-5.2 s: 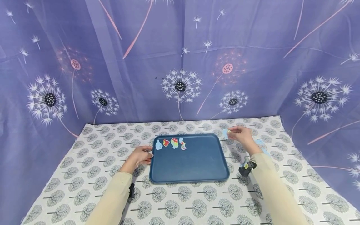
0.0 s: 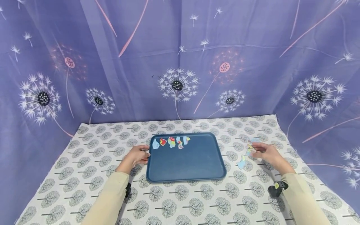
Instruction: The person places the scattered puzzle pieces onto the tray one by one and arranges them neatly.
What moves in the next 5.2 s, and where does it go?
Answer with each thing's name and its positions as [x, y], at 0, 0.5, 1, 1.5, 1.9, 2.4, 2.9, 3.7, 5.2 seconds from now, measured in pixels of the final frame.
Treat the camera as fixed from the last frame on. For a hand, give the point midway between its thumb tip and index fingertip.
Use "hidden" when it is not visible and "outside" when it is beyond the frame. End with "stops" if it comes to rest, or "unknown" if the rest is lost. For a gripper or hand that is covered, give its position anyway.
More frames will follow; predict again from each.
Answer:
light blue puzzle piece with yellow and red pattern: [250, 151] [250, 151] [248, 149] [247, 146] [238, 141] [223, 136] [208, 134] [196, 141] [197, 141]
right hand: [252, 148] [250, 150] [251, 148] [250, 143] [242, 138] [227, 133] [211, 133] [199, 139] [217, 134]

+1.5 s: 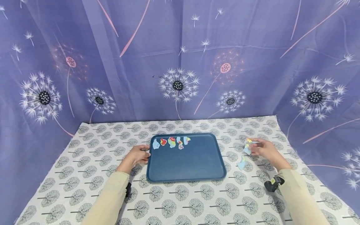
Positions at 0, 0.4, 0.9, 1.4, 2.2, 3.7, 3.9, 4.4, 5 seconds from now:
light blue puzzle piece with yellow and red pattern: [247, 147] [238, 142] [224, 136] [208, 134] [196, 141] stops
right hand: [251, 143] [242, 139] [227, 134] [211, 133] [199, 139] [218, 134] [226, 137] [242, 146] [245, 156]

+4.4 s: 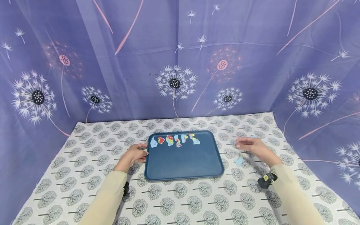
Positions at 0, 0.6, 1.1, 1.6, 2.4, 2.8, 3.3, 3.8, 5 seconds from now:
curved light blue puzzle piece with green tip: [240, 160] [240, 160] [240, 159] [240, 160] [235, 149] [230, 145] [226, 141] [224, 139] [204, 136]
right hand: [239, 143] [243, 153] [242, 155] [244, 154] [238, 142] [233, 138] [227, 134] [225, 133] [207, 133]

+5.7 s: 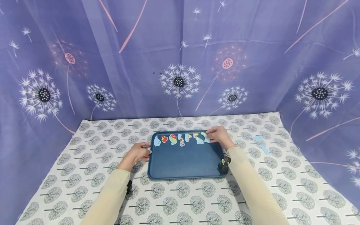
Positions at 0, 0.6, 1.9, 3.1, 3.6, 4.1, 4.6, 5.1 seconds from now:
long plain light blue puzzle piece: [265, 149] [265, 149] [265, 149] [264, 149] [263, 148] [253, 144] [240, 139] [226, 135]
right hand: [208, 135] [210, 135] [256, 135] [267, 149] [266, 148] [255, 141] [244, 137] [230, 133]

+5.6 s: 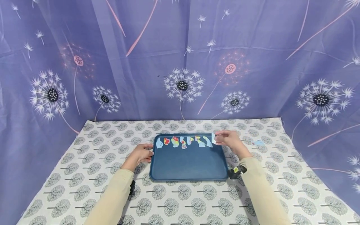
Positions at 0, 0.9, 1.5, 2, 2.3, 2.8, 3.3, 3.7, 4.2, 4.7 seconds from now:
long plain light blue puzzle piece: [214, 138] [189, 142] [172, 148] [160, 155] [159, 156] stops
right hand: [218, 137] [193, 140] [175, 147] [163, 154] [162, 154] [160, 156] [161, 156] [166, 149] [191, 139] [217, 134]

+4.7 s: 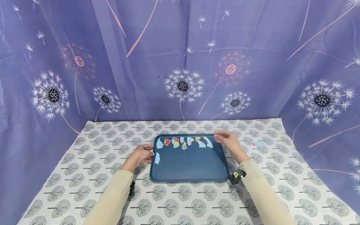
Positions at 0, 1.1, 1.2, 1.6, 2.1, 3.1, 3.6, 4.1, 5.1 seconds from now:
wavy light blue puzzle piece with pink detail: [260, 144] [260, 144] [260, 144] [260, 144] [258, 145] [259, 146] [254, 142] [245, 139] [216, 139]
right hand: [217, 134] [259, 135] [261, 136] [262, 138] [261, 145] [264, 144] [259, 141] [250, 138] [221, 137]

